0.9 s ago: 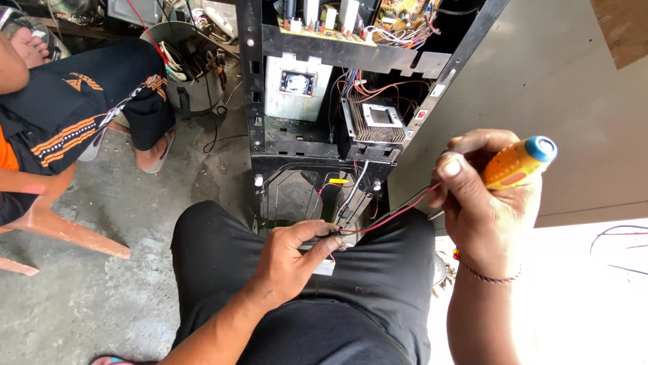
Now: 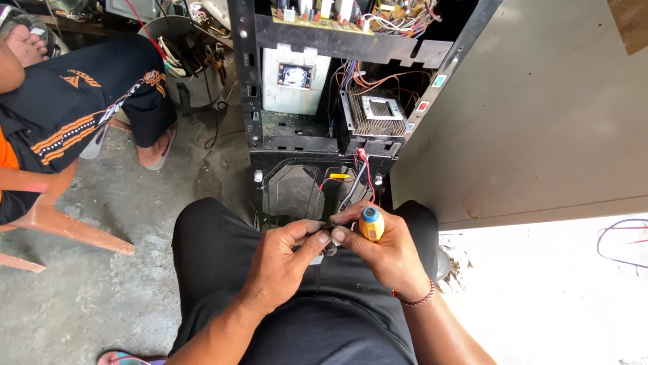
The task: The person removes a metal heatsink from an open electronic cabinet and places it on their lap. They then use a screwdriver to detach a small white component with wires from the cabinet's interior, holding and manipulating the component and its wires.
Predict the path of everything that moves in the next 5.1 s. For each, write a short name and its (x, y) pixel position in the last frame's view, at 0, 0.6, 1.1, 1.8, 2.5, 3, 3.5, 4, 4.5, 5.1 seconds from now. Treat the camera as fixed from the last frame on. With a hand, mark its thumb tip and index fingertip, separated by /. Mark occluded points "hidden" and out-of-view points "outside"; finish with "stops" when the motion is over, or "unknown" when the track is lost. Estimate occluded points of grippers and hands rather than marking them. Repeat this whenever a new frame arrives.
yellow screwdriver with blue cap: (372, 226) (373, 219) (370, 222) (365, 226) (365, 230) (365, 230) (368, 235) (382, 233) (413, 225) (424, 213)
small white square component with red and black wires: (319, 257) (318, 254) (315, 251) (327, 236) (326, 240) (320, 242) (297, 233) (317, 239) (362, 245) (347, 228)
left hand: (328, 236)/(336, 233) (326, 235)/(329, 225) (320, 231)/(326, 226) (328, 239)/(328, 230) (332, 244)/(333, 232) (317, 234)/(321, 224) (295, 220)/(299, 212) (317, 231)/(320, 221) (359, 246)/(361, 238) (334, 252)/(324, 205)
right hand: (336, 234)/(337, 225) (338, 226)/(339, 224) (337, 229)/(342, 226) (334, 234)/(336, 229) (334, 237)/(338, 233) (332, 242)/(328, 217) (335, 247)/(337, 238) (354, 237)/(348, 231) (388, 224)/(375, 222) (385, 209)/(380, 206)

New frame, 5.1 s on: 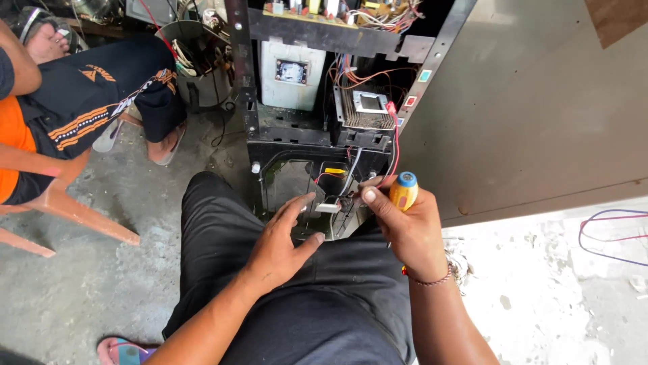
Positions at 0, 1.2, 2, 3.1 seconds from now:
yellow screwdriver with blue cap: (402, 195) (344, 122) (382, 214) (441, 154)
small white square component with red and black wires: (329, 208) (275, 170) (285, 143) (321, 138)
left hand: (320, 236)/(313, 191) (266, 181)/(269, 177) (276, 148)/(275, 145) (301, 145)/(311, 140)
right hand: (365, 191)/(362, 188) (316, 125)/(318, 131) (360, 216)/(370, 222) (385, 166)/(392, 117)

